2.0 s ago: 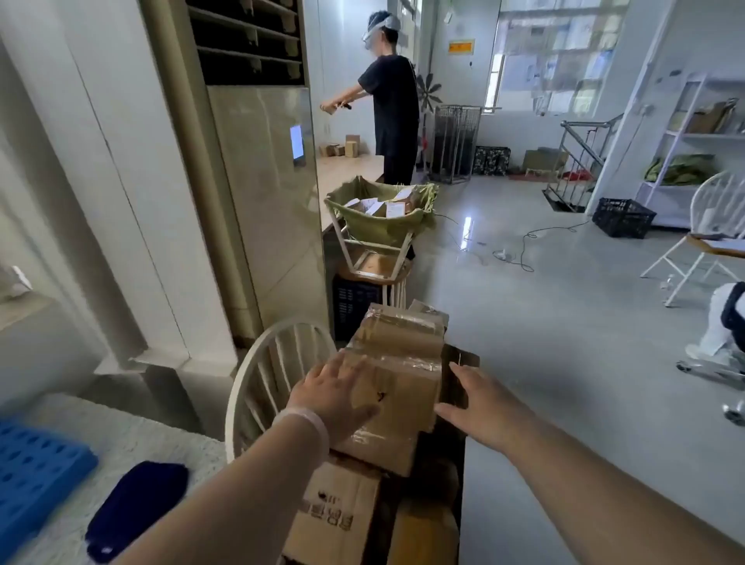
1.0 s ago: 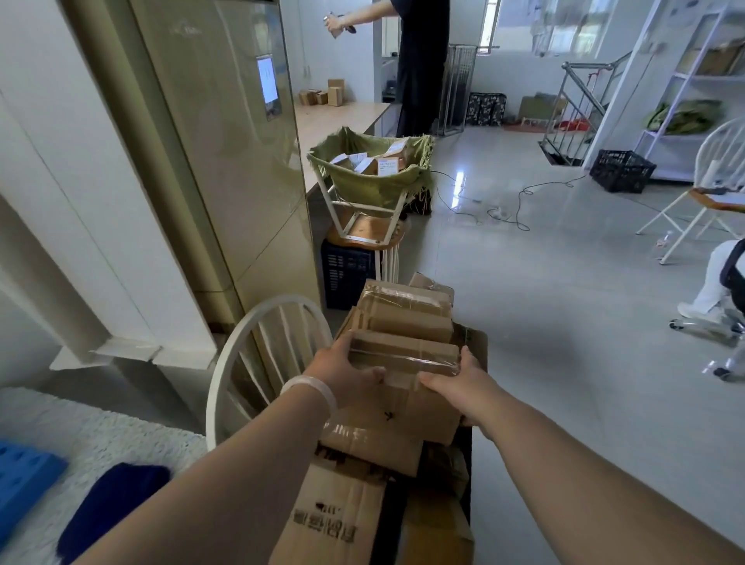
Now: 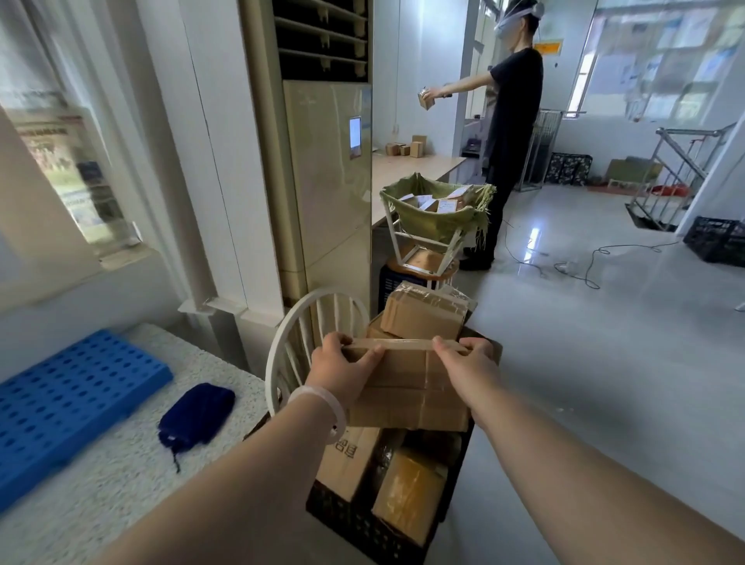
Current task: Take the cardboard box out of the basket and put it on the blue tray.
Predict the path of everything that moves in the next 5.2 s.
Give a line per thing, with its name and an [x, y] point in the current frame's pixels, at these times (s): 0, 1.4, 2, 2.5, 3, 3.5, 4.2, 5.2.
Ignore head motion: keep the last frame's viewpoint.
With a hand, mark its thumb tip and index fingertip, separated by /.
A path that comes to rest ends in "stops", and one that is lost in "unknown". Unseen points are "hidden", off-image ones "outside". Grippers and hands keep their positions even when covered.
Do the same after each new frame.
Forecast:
wide cardboard box with blue note: [406, 382] [344, 381] [312, 380] [189, 387] [14, 411] outside outside outside
left hand: [382, 345]/[353, 336] [297, 338]/[285, 349] [276, 367]/[268, 340] [135, 392]/[121, 360] outside outside outside outside
right hand: [438, 338]/[463, 341] [390, 341]/[399, 331] [311, 361]/[325, 326] [179, 385]/[186, 350] outside outside outside outside

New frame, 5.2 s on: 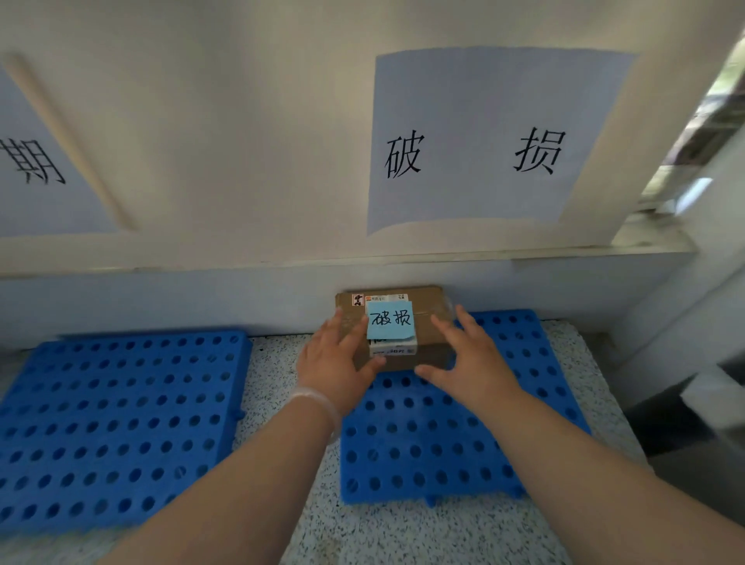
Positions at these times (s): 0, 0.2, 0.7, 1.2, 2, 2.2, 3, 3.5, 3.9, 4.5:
left hand: [382, 353]/[364, 308] [413, 393]/[398, 326] outside unknown
right hand: [414, 365]/[434, 310] [426, 416]/[453, 337] outside unknown

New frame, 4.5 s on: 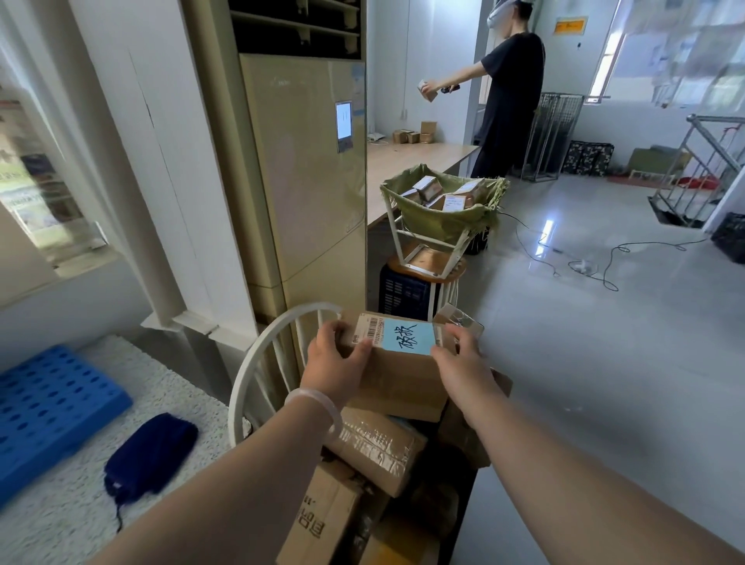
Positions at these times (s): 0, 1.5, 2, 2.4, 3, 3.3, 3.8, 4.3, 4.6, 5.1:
narrow cardboard box with blue note and barcode: [396, 362] [287, 354] [89, 404] outside outside outside outside outside outside outside
left hand: [366, 335]/[345, 321] [303, 372]/[241, 307] [102, 427]/[35, 353] outside outside outside outside outside outside outside
right hand: [435, 344]/[447, 324] [302, 358]/[330, 318] [86, 418]/[107, 351] outside outside outside outside outside outside outside

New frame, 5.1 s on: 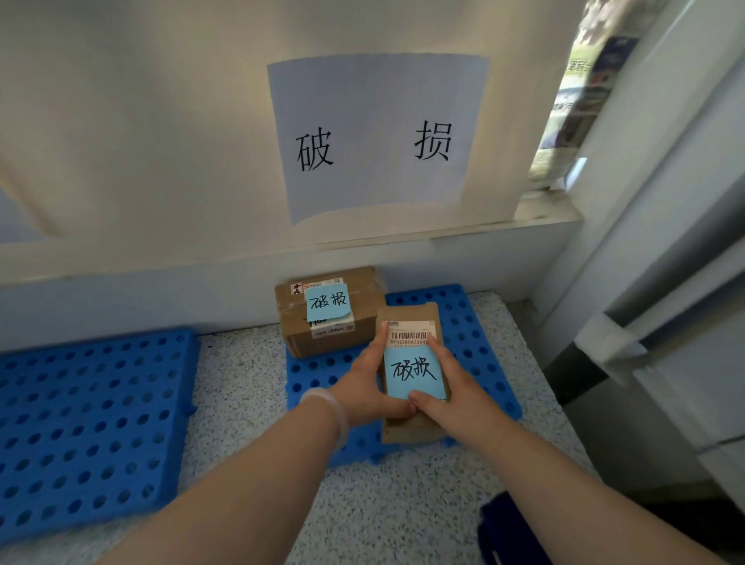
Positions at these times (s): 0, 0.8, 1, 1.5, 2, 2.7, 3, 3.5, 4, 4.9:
narrow cardboard box with blue note and barcode: [412, 370] [425, 329] [424, 328] [421, 328] [415, 319] [405, 305] stops
left hand: [415, 407]/[382, 321] [441, 354]/[412, 289] [443, 353]/[410, 288] [442, 353]/[410, 291] [427, 341]/[395, 291] [410, 348]/[391, 310] [404, 347]/[387, 309] [447, 430]/[432, 345] outside unknown
right hand: [406, 390]/[428, 331] [429, 336]/[440, 288] [427, 333]/[438, 286] [431, 324]/[437, 289] [424, 318]/[435, 281] [409, 343]/[427, 294] [404, 357]/[425, 291] [438, 454]/[473, 363] outside unknown

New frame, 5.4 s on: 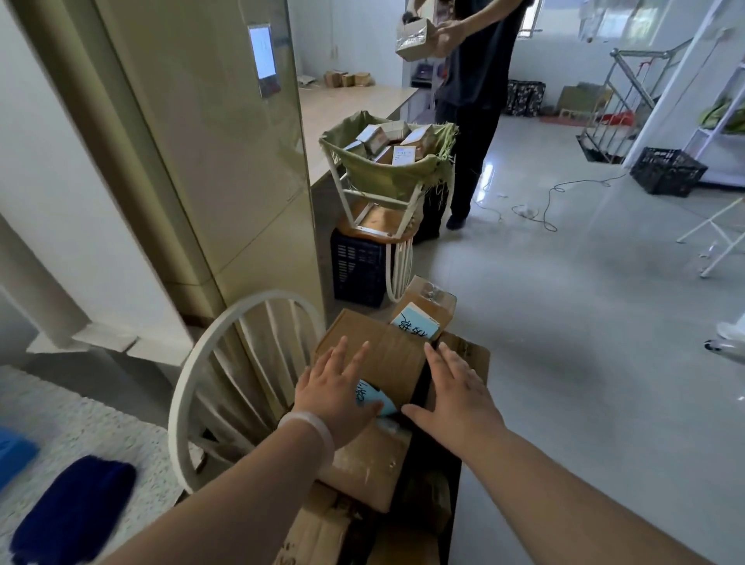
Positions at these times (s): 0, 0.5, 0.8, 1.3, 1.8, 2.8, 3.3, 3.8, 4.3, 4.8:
small flat cardboard box with blue note: [423, 310] [423, 310] [426, 304] [430, 284] [385, 299] [102, 407] outside outside outside outside
left hand: [383, 395]/[366, 334] [428, 325]/[414, 278] [422, 323]/[415, 277] [421, 313]/[404, 259] [363, 304]/[307, 280] [86, 424]/outside outside outside outside outside
right hand: [402, 400]/[431, 335] [433, 330]/[459, 286] [426, 320]/[446, 277] [437, 289]/[456, 255] [415, 312]/[437, 312] [168, 402]/[195, 380] outside outside outside outside

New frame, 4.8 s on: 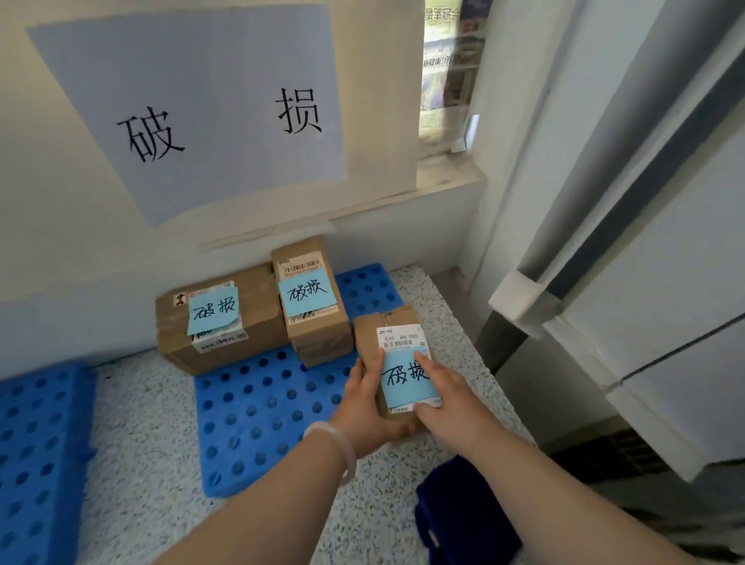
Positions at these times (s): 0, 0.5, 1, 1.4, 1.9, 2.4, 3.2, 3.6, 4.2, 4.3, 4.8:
small flat cardboard box with blue note: [397, 368] [389, 355] [382, 343] [380, 334] [373, 292] [374, 289] [341, 514] hidden hidden hidden hidden
left hand: [415, 420]/[378, 345] [406, 421]/[379, 354] [408, 427]/[382, 372] [416, 433]/[391, 375] [406, 378]/[379, 332] [400, 375]/[376, 333] outside outside outside outside outside
right hand: [417, 400]/[417, 348] [405, 399]/[412, 347] [397, 426]/[411, 357] [400, 436]/[404, 368] [387, 393]/[388, 325] [387, 390]/[393, 321] outside unknown

